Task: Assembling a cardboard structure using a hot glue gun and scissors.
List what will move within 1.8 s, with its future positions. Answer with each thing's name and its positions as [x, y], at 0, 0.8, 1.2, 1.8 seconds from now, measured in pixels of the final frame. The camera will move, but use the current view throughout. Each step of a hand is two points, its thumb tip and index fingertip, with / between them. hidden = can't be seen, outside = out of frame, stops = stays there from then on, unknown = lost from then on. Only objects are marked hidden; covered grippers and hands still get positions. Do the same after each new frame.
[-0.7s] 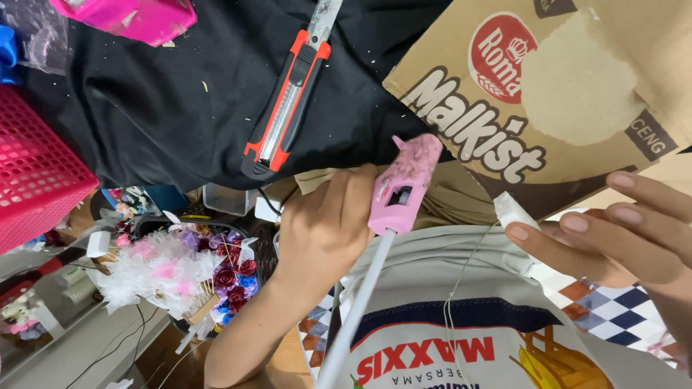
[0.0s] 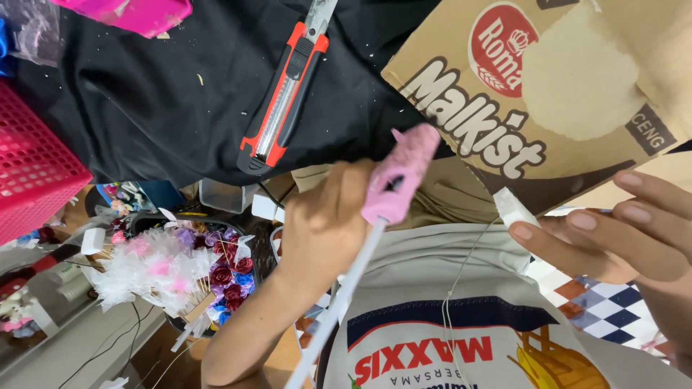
pink hot glue gun: [400, 175] [408, 177] [403, 173] [342, 188]
left hand: [404, 209]/[368, 183] [398, 192]/[371, 193] [392, 188]/[358, 190] [326, 201]/[298, 165]
right hand: [518, 242]/[521, 233] [519, 247]/[530, 241] [507, 252]/[527, 235] [557, 243]/[547, 223]

